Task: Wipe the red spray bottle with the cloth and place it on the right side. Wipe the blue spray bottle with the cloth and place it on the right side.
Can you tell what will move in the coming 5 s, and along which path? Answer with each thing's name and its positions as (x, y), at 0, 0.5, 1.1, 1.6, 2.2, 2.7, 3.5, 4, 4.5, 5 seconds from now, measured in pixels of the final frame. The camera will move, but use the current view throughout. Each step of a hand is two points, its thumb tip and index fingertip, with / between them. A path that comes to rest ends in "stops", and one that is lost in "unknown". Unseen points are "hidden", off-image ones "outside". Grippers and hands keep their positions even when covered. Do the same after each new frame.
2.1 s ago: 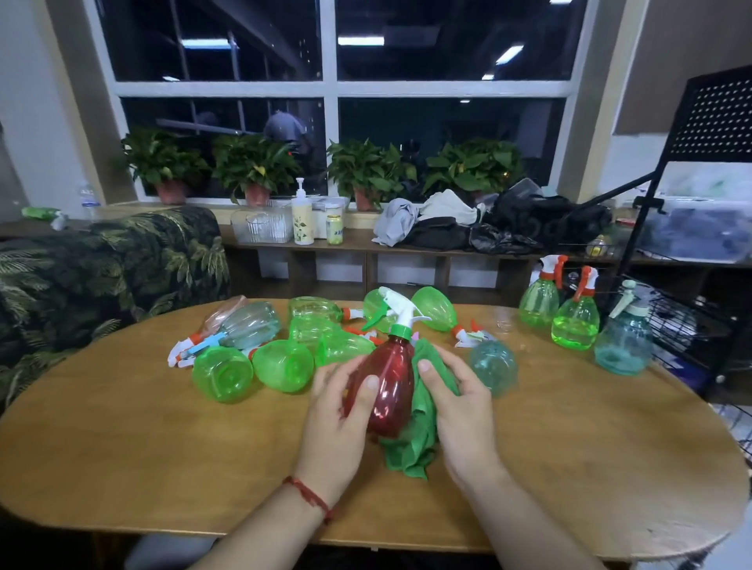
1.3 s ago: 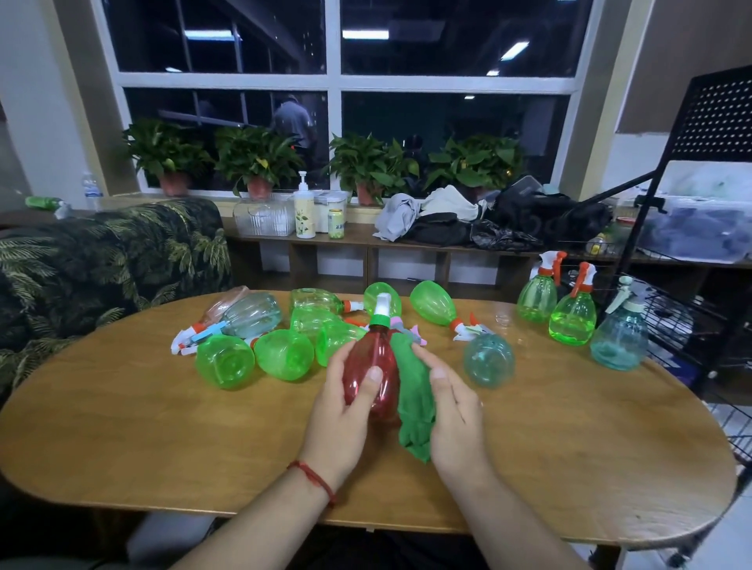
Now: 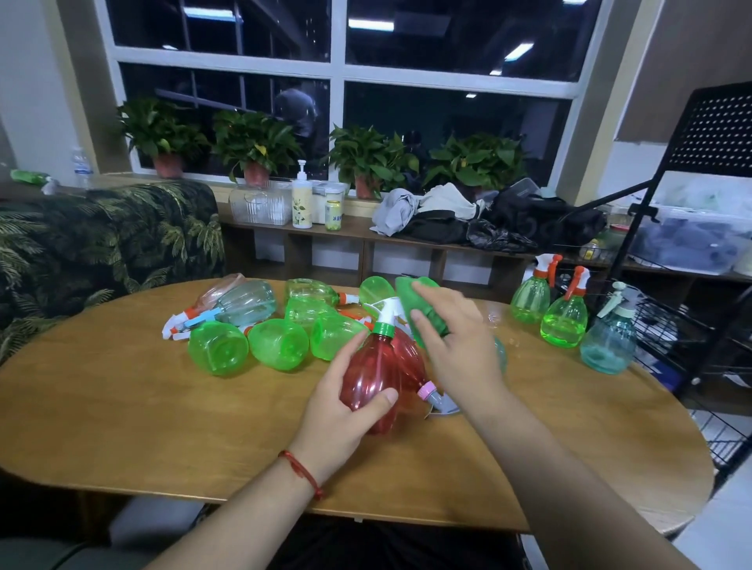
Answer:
red spray bottle with white and green sprayer: (371, 371) (368, 371) (355, 368) (408, 351) (584, 354) (643, 368) stops
blue spray bottle with grey sprayer: (501, 355) (501, 355) (501, 355) (501, 355) (501, 355) (501, 355) (491, 359) (403, 353) (340, 392) (348, 409)
green cloth: (421, 309) (410, 322) (408, 361) (462, 414) (639, 431) (714, 475) (573, 430) (441, 398) (392, 403) (384, 405)
left hand: (394, 394)/(370, 333) (390, 389)/(366, 333) (372, 377)/(348, 328) (425, 359)/(400, 325) (599, 367)/(574, 335) (659, 384)/(627, 343) (511, 362)/(477, 329) (428, 405)/(397, 320) (364, 452)/(346, 354) (368, 458)/(352, 361)
right hand: (416, 312)/(414, 284) (406, 314)/(404, 294) (401, 317)/(401, 301) (452, 361)/(448, 344) (646, 377)/(649, 366) (729, 425)/(728, 409) (572, 374)/(574, 363) (448, 351)/(438, 338) (387, 371)/(381, 346) (390, 383)/(368, 365)

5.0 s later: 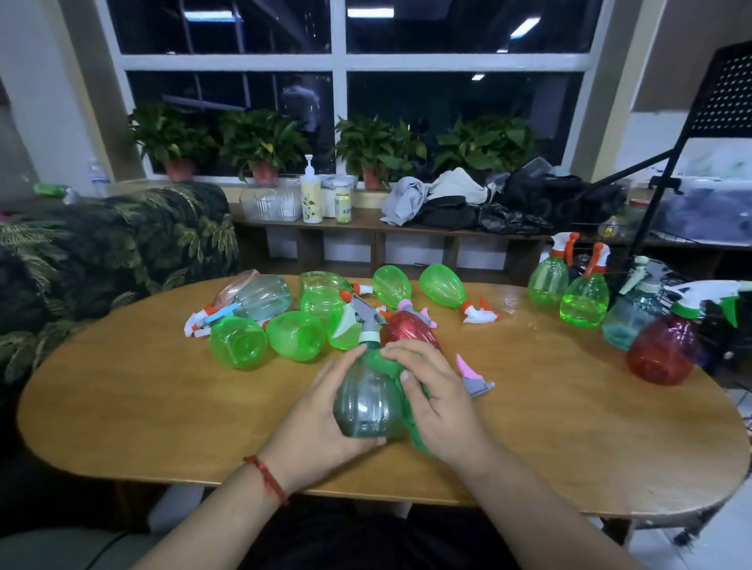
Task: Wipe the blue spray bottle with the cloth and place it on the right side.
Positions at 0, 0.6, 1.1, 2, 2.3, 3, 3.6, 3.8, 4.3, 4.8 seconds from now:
blue spray bottle with grey sprayer: (368, 394) (345, 367) (377, 397) (342, 380) (352, 387) (362, 388) (352, 381) (373, 395) (371, 393) (344, 374)
green cloth: (403, 390) (385, 390) (417, 399) (380, 391) (392, 396) (407, 403) (396, 384) (408, 369) (412, 401) (389, 395)
left hand: (390, 442)/(369, 347) (384, 411)/(341, 329) (398, 451)/(377, 350) (379, 429)/(336, 347) (380, 440)/(351, 348) (396, 435)/(360, 343) (389, 421)/(346, 337) (401, 440)/(371, 348) (399, 445)/(365, 347) (386, 414)/(337, 334)
right hand: (409, 368)/(386, 351) (401, 382)/(376, 370) (417, 359)/(402, 332) (394, 393)/(366, 378) (402, 382)/(378, 363) (417, 371)/(393, 348) (404, 389)/(373, 366) (413, 377)/(390, 349) (417, 364)/(399, 337) (403, 385)/(376, 366)

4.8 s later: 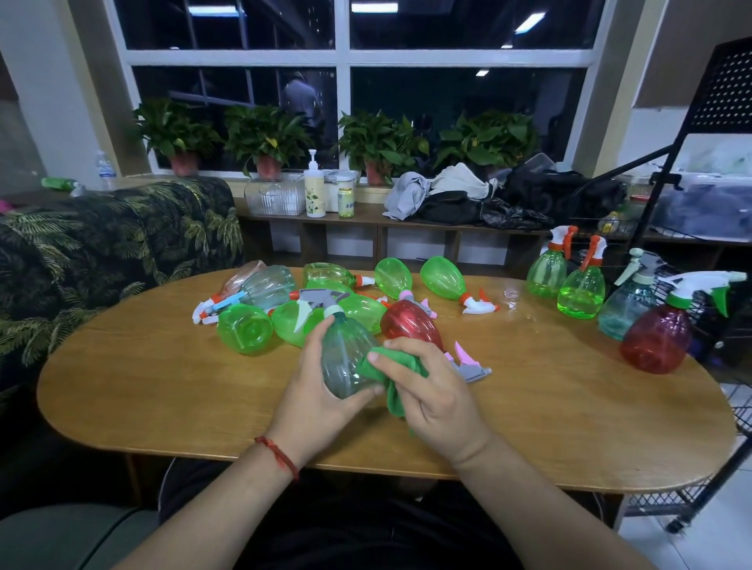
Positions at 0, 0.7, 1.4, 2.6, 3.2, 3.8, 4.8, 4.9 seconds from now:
blue spray bottle with grey sprayer: (347, 354) (378, 376) (344, 351) (352, 359) (371, 378) (368, 367) (382, 383) (382, 385)
green cloth: (389, 375) (421, 387) (389, 378) (396, 381) (412, 389) (405, 383) (423, 391) (423, 392)
left hand: (386, 393)/(340, 318) (402, 434)/(377, 332) (381, 384)/(337, 318) (387, 394)/(345, 322) (399, 426)/(373, 334) (397, 415)/(361, 325) (403, 437)/(378, 336) (404, 439)/(378, 335)
right hand: (403, 366)/(377, 348) (417, 347)/(403, 324) (402, 368)/(382, 352) (408, 364)/(383, 346) (416, 350)/(398, 327) (416, 355)/(394, 336) (420, 346)/(403, 323) (418, 348)/(400, 329)

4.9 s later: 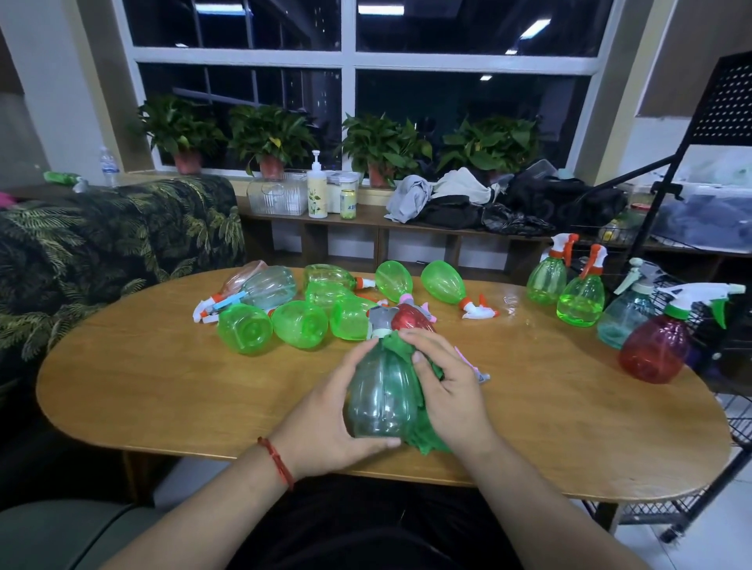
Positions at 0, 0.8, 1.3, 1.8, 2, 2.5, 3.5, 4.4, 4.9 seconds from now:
blue spray bottle with grey sprayer: (381, 389) (361, 370) (381, 389) (352, 363) (343, 356) (382, 387) (359, 372) (352, 366) (361, 371)
green cloth: (422, 397) (401, 390) (422, 397) (395, 385) (389, 383) (423, 394) (399, 389) (396, 390) (402, 388)
left hand: (402, 443)/(378, 339) (393, 417)/(361, 326) (403, 441)/(383, 342) (385, 397)/(343, 322) (377, 388)/(336, 320) (397, 440)/(378, 344) (391, 412)/(356, 330) (388, 403)/(348, 322) (390, 414)/(358, 328)
right hand: (418, 353)/(400, 333) (411, 360)/(388, 338) (416, 354)/(403, 330) (411, 370)/(386, 351) (403, 375)/(376, 358) (417, 354)/(402, 328) (412, 368)/(384, 347) (410, 373)/(388, 349) (411, 360)/(393, 337)

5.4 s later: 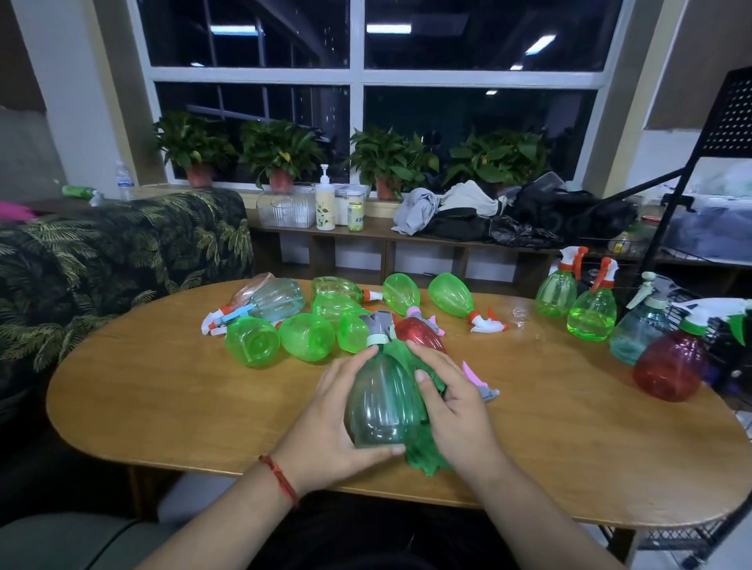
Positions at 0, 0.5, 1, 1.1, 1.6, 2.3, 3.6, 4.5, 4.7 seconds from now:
blue spray bottle with grey sprayer: (382, 396) (345, 368) (380, 392) (381, 390) (372, 387) (383, 397) (367, 362) (408, 345) (377, 337)
green cloth: (422, 409) (400, 403) (424, 424) (424, 425) (421, 414) (429, 417) (415, 389) (429, 422) (434, 396)
left hand: (407, 450)/(380, 347) (382, 400)/(335, 331) (402, 440)/(372, 349) (405, 443)/(375, 349) (401, 431)/(365, 344) (405, 449)/(378, 353) (388, 350)/(361, 325) (422, 368)/(399, 323) (394, 353)/(370, 309)
right hand: (418, 371)/(409, 341) (414, 387)/(393, 366) (410, 374)/(399, 344) (415, 375)/(402, 345) (415, 379)/(404, 354) (415, 374)/(405, 346) (429, 378)/(406, 364) (430, 363)/(415, 343) (448, 361)/(434, 335)

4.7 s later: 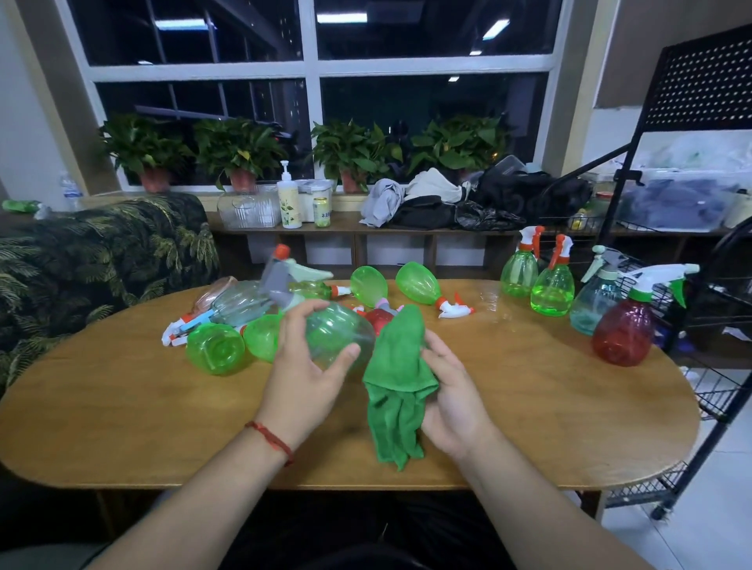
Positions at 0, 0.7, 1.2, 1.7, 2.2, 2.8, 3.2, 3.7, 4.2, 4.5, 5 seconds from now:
blue spray bottle with grey sprayer: (336, 333) (327, 387) (326, 395) (324, 393) (320, 391) (331, 395) (333, 398) (325, 377) (330, 371) (316, 372) (317, 375)
green cloth: (398, 385) (387, 405) (353, 321) (375, 369) (386, 369) (367, 345) (406, 349) (381, 397) (382, 389) (379, 402) (372, 416)
left hand: (355, 347)/(327, 305) (357, 396)/(327, 339) (348, 402)/(328, 347) (345, 397)/(323, 341) (342, 397)/(321, 340) (358, 414)/(334, 344) (358, 417)/(338, 349) (338, 382)/(308, 349) (309, 372)/(311, 348) (308, 363)/(310, 342) (332, 373)/(315, 346)
right hand: (410, 350)/(395, 325) (388, 367)/(385, 338) (368, 337)/(344, 316) (374, 338)/(359, 314) (376, 332)/(372, 304) (366, 319)/(338, 301) (407, 312)/(384, 299) (371, 358)/(364, 336) (369, 359)/(375, 340) (377, 373)/(361, 346) (352, 389)/(357, 352)

